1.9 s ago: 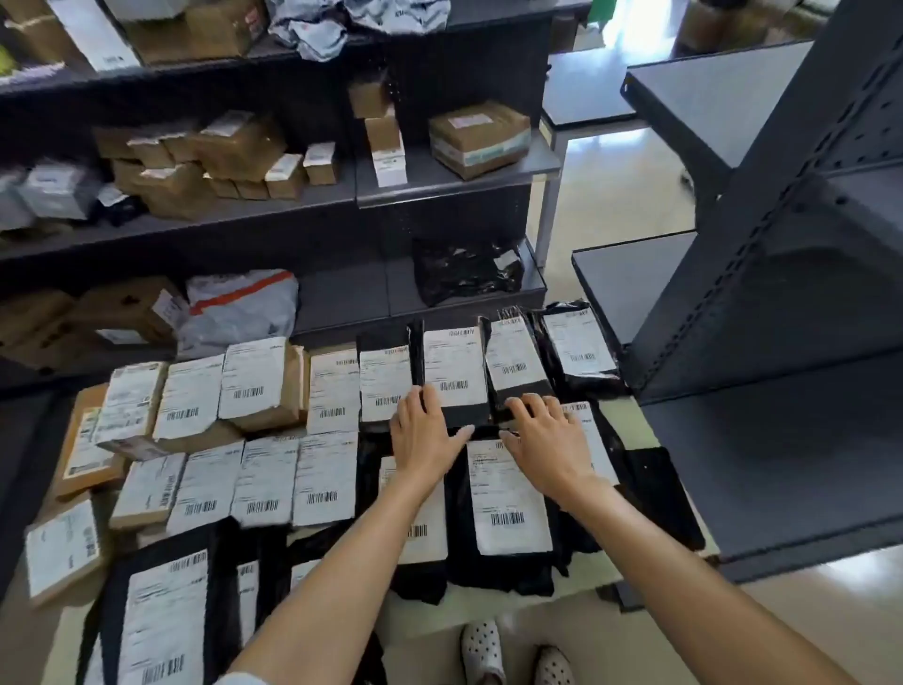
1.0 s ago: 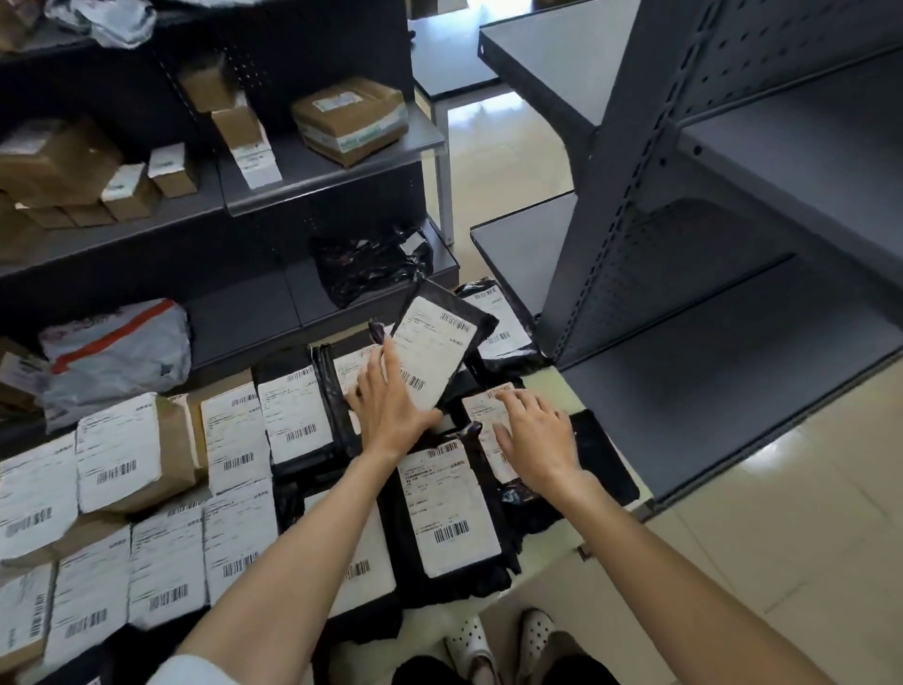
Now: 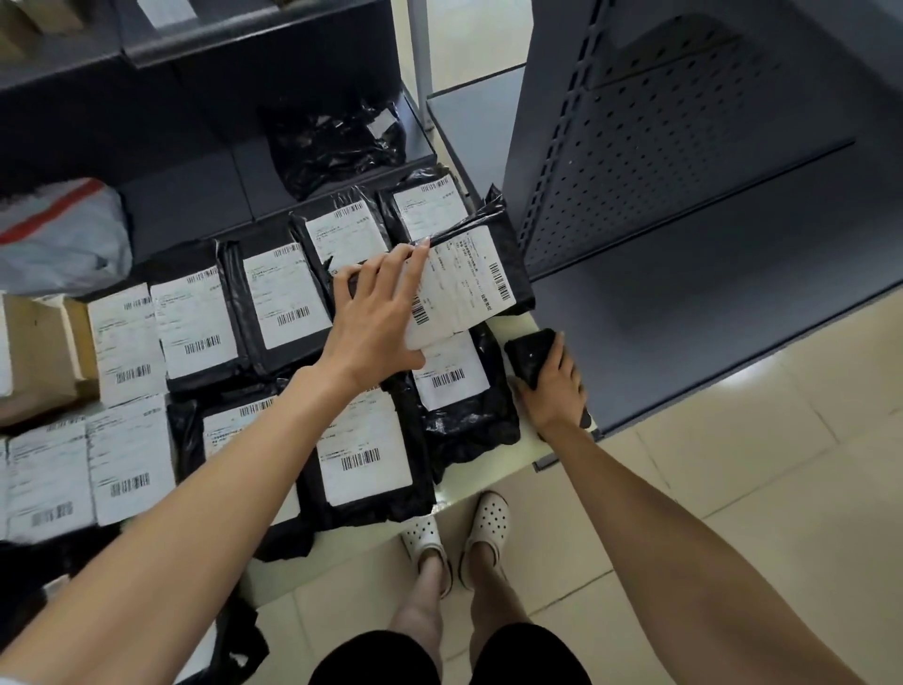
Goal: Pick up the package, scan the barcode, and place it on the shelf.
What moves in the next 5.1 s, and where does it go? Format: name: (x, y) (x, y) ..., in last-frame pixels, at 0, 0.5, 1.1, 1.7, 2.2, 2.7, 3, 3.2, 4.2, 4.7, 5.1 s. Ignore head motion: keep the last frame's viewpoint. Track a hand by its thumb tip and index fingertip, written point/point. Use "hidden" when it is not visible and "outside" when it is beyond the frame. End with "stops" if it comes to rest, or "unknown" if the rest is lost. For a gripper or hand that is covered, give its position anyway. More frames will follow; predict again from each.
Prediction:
black plastic package with white label: (444, 285) (378, 267) (256, 290) (240, 310) (261, 340) (535, 386) outside outside outside outside outside
black handheld barcode scanner: (543, 374) (536, 367) (341, 379) (355, 406) (380, 424) (626, 495) outside outside outside outside outside
left hand: (425, 361)/(418, 243) (374, 350)/(348, 218) (274, 365)/(208, 224) (262, 381)/(202, 246) (284, 401)/(223, 274) (495, 430)/(473, 303) (783, 562)/(765, 411) outside outside outside outside
right hand: (510, 375)/(565, 334) (496, 364)/(543, 303) (299, 408)/(329, 295) (321, 440)/(336, 313) (341, 459)/(368, 324) (565, 506)/(636, 405) outside outside outside outside outside

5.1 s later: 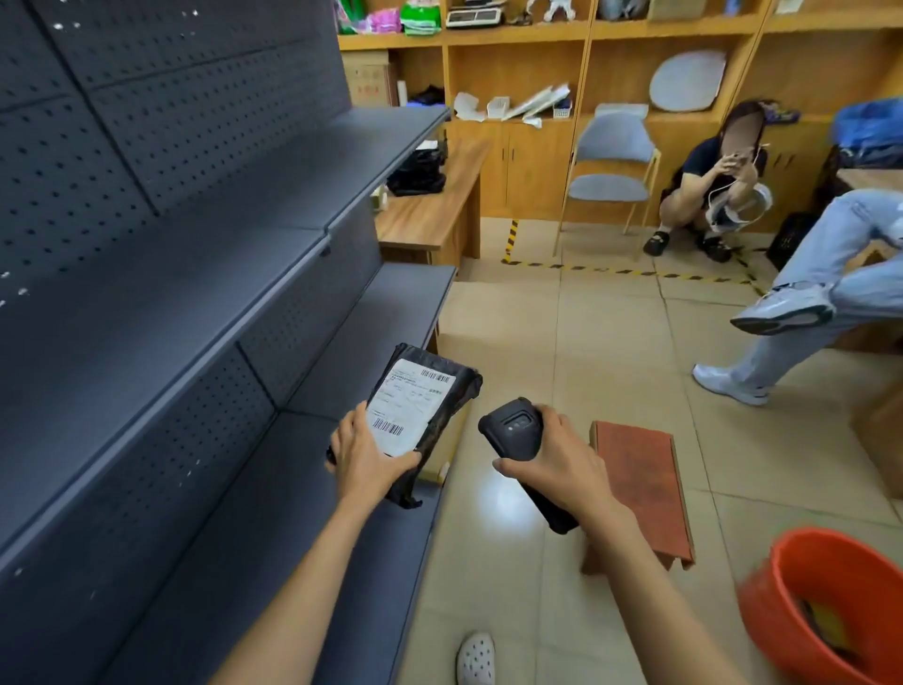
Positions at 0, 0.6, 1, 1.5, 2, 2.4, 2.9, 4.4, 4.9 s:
black plastic package with white label: (409, 410) (481, 253) (451, 222) (426, 226) (423, 220) (422, 222) (424, 227) hidden hidden
black handheld barcode scanner: (526, 456) (535, 277) (506, 243) (468, 238) (466, 232) (463, 234) (440, 258) hidden hidden
left hand: (418, 456)/(364, 402) (481, 306)/(443, 281) (455, 273)/(413, 268) (435, 270)/(401, 271) (432, 260)/(404, 266) (439, 267)/(416, 265) (426, 312)/(406, 313) unknown
right hand: (496, 457)/(527, 407) (517, 278)/(530, 260) (496, 246)/(499, 234) (462, 240)/(459, 232) (462, 235)/(451, 228) (462, 237)/(448, 231) (445, 263)/(419, 259) unknown

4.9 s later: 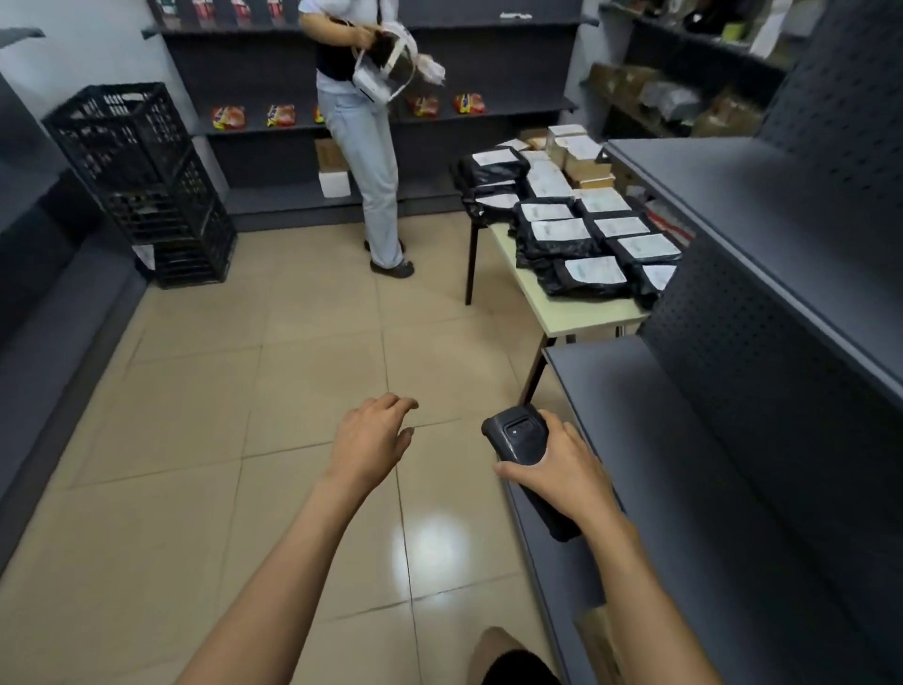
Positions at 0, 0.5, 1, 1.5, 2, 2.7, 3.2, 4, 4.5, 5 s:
black handheld barcode scanner: (529, 462) (482, 243) (486, 187) (499, 170) (516, 156) (519, 112) (515, 112) (507, 127) (491, 170) (403, 250)
black plastic package with white label: (494, 162) (494, 162) (494, 162) (494, 162) (497, 162) (548, 106) (548, 115) (548, 128) (545, 179) (477, 279)
left hand: (410, 425)/(413, 403) (419, 235)/(420, 227) (448, 180)/(455, 175) (477, 167)/(473, 146) (485, 177)/(478, 154) (521, 116)/(537, 83) (524, 117)/(551, 87) (522, 130)/(552, 100) (520, 174)/(561, 155) (465, 259)/(512, 263)
right hand: (493, 464)/(529, 417) (462, 241)/(485, 225) (470, 181)/(498, 175) (486, 164)/(515, 162) (504, 151)/(531, 151) (509, 108)/(541, 103) (504, 108)/(538, 104) (499, 121)/(532, 120) (491, 159)/(517, 171) (414, 237)/(421, 261)

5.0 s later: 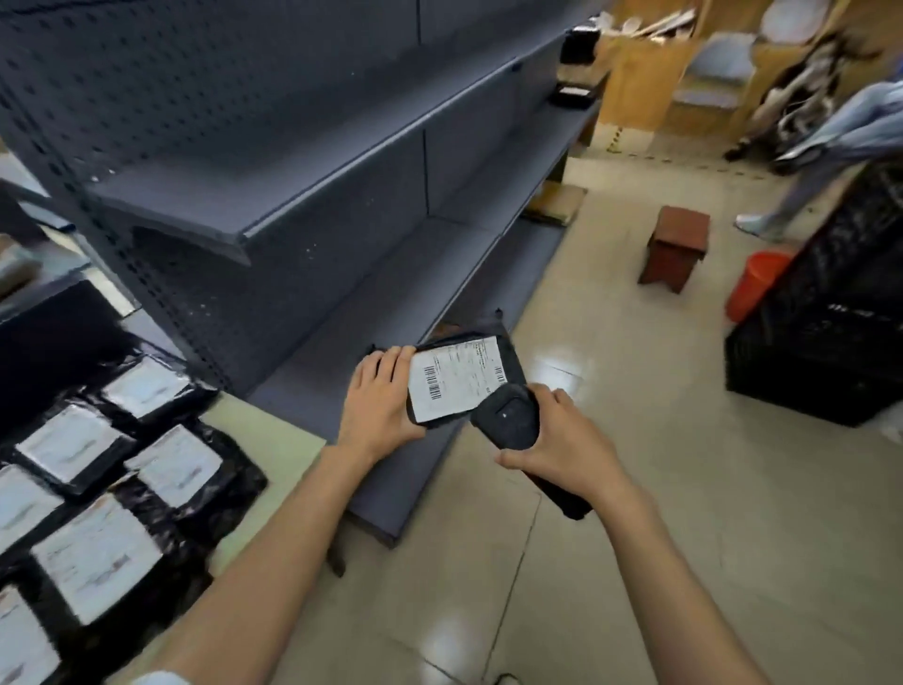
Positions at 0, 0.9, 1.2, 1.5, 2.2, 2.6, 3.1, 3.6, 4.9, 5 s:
black handheld barcode scanner: (525, 441) (640, 201) (666, 176) (693, 127) (676, 82) (665, 68) (633, 63) (614, 70) (617, 80) (615, 80)
black plastic package with white label: (451, 377) (608, 179) (633, 161) (652, 126) (645, 87) (628, 79) (595, 81) (577, 93) stops
left hand: (427, 428)/(406, 356) (586, 200)/(585, 159) (614, 177)/(614, 142) (642, 140)/(637, 109) (638, 94)/(632, 75) (629, 84)/(617, 69) (605, 87)/(584, 74) (591, 96)/(571, 89) (589, 99)/(577, 95) (589, 97)/(578, 93)
right hand: (494, 456)/(521, 392) (621, 197)/(646, 182) (650, 173)/(668, 165) (678, 124)/(694, 120) (666, 80)/(676, 77) (658, 68)/(662, 63) (630, 63)/(627, 59) (611, 69)/(604, 67) (618, 80)/(604, 80) (617, 81)/(602, 80)

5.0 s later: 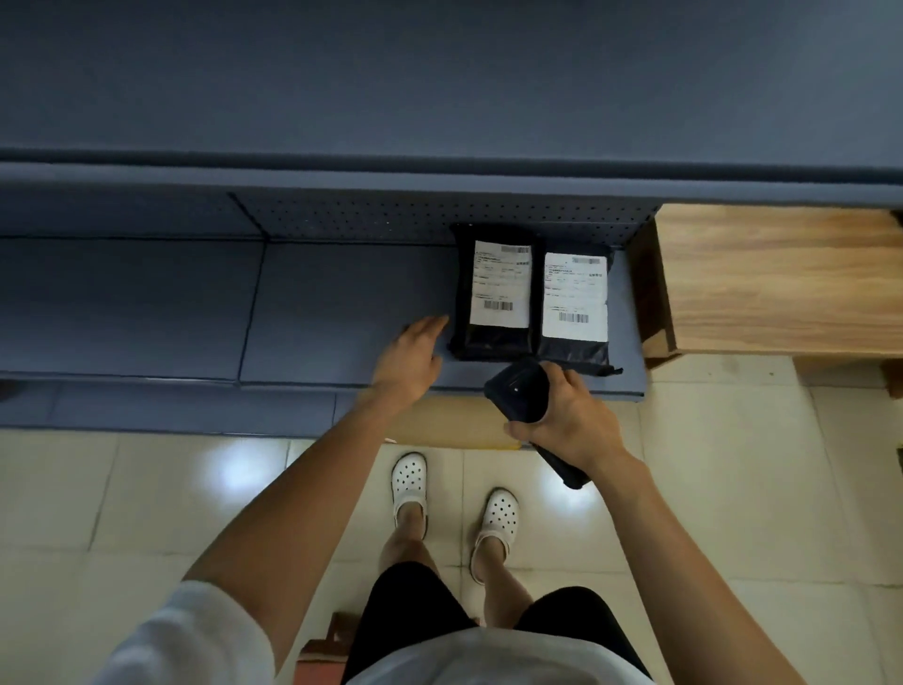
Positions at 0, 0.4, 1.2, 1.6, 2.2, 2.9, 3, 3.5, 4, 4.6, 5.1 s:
black handheld barcode scanner: (533, 414) (285, 408) outside outside outside outside outside outside outside outside outside
left hand: (435, 353)/(441, 311) (175, 428)/(165, 381) outside outside outside outside outside outside outside outside outside
right hand: (503, 428)/(538, 366) (248, 440)/(273, 357) outside outside outside outside outside outside outside outside outside

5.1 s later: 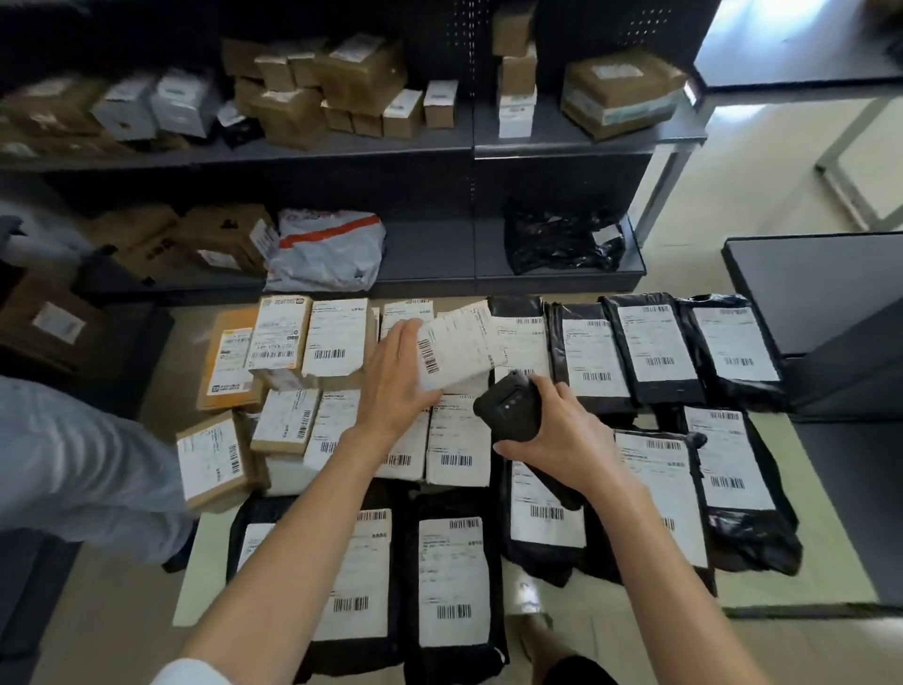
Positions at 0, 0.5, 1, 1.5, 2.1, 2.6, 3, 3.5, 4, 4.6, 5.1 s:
black handheld barcode scanner: (525, 429) (513, 503) (511, 542) (591, 584) outside hidden hidden hidden hidden hidden hidden
small cardboard box with white label: (453, 347) (442, 386) (441, 399) (524, 424) outside outside outside outside outside outside hidden
left hand: (445, 393)/(423, 324) (411, 436)/(421, 353) (404, 448)/(424, 365) (485, 472)/(510, 388) outside outside outside outside outside outside unknown
right hand: (495, 443)/(530, 377) (474, 519)/(528, 428) (475, 566)/(523, 459) (543, 595)/(610, 499) outside unknown

